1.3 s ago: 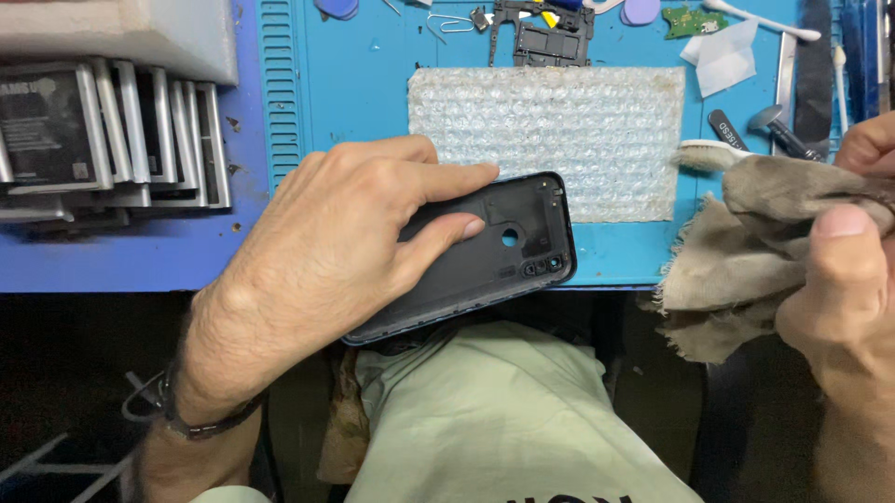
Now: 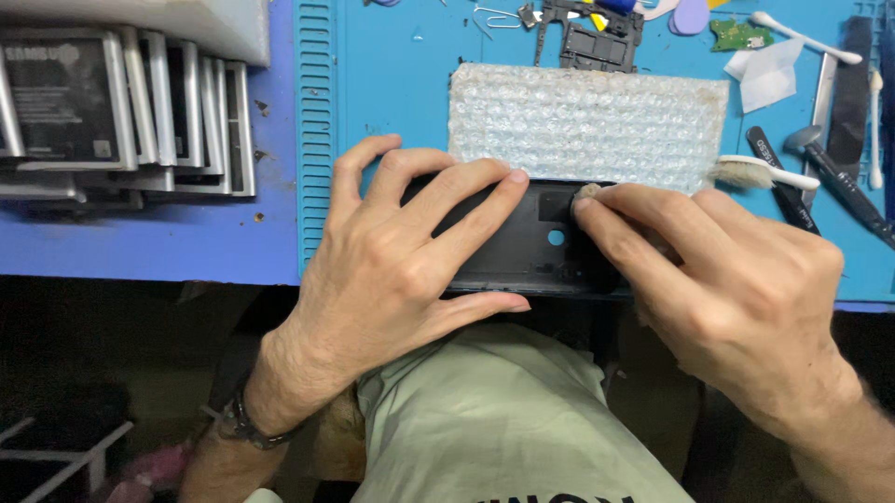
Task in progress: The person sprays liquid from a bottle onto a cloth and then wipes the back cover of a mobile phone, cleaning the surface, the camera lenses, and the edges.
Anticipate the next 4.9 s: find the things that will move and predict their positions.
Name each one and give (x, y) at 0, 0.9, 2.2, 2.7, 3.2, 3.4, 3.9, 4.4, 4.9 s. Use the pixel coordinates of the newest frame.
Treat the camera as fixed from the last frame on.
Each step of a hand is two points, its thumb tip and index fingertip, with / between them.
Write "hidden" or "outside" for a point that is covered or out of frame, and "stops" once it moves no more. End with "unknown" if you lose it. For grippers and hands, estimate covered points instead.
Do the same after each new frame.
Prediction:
beige frayed cloth: (590, 194) (595, 317) (598, 324) (602, 323) (593, 320) (601, 323) (586, 318) (589, 317) (652, 290)
left hand: (534, 307)/(514, 178) (524, 308)/(499, 178) (559, 307)/(478, 140) (556, 304)/(480, 143) (544, 304)/(483, 141) stops
right hand: (645, 206)/(586, 204) (593, 219)/(534, 200) (605, 193)/(537, 195) (611, 188)/(544, 196) (614, 193)/(544, 207) (619, 182)/(546, 199) (608, 197)/(549, 213) (610, 201)/(545, 210) (643, 191)/(630, 177)

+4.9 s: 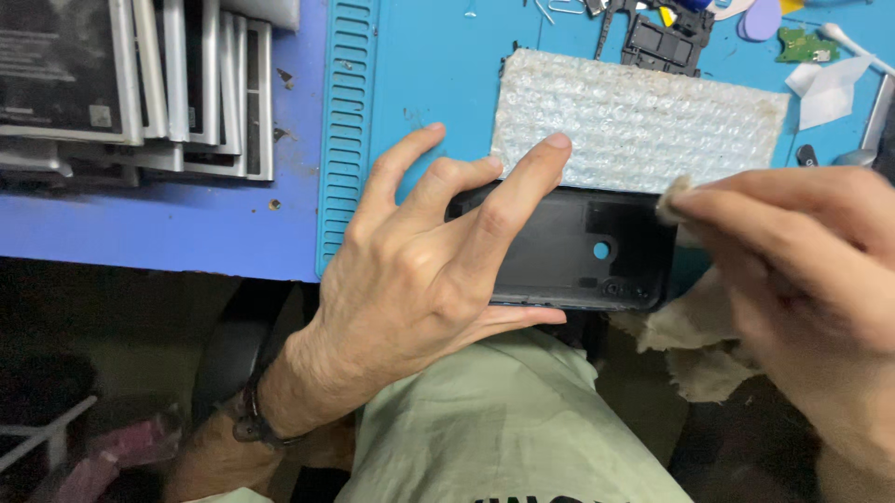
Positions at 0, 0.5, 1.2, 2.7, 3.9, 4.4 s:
black phone back cover: (557, 247) (558, 247) (566, 250) (572, 247) (586, 251) (588, 259)
beige frayed cloth: (699, 314) (653, 336) hidden (693, 344) (785, 316) (785, 324)
left hand: (572, 321)/(548, 152) (569, 316)/(554, 151) (595, 323)/(563, 185) (595, 311)/(564, 200) (593, 323)/(579, 208) (593, 327)/(580, 211)
right hand: (697, 209)/(687, 193) (671, 213)/(608, 213) unknown

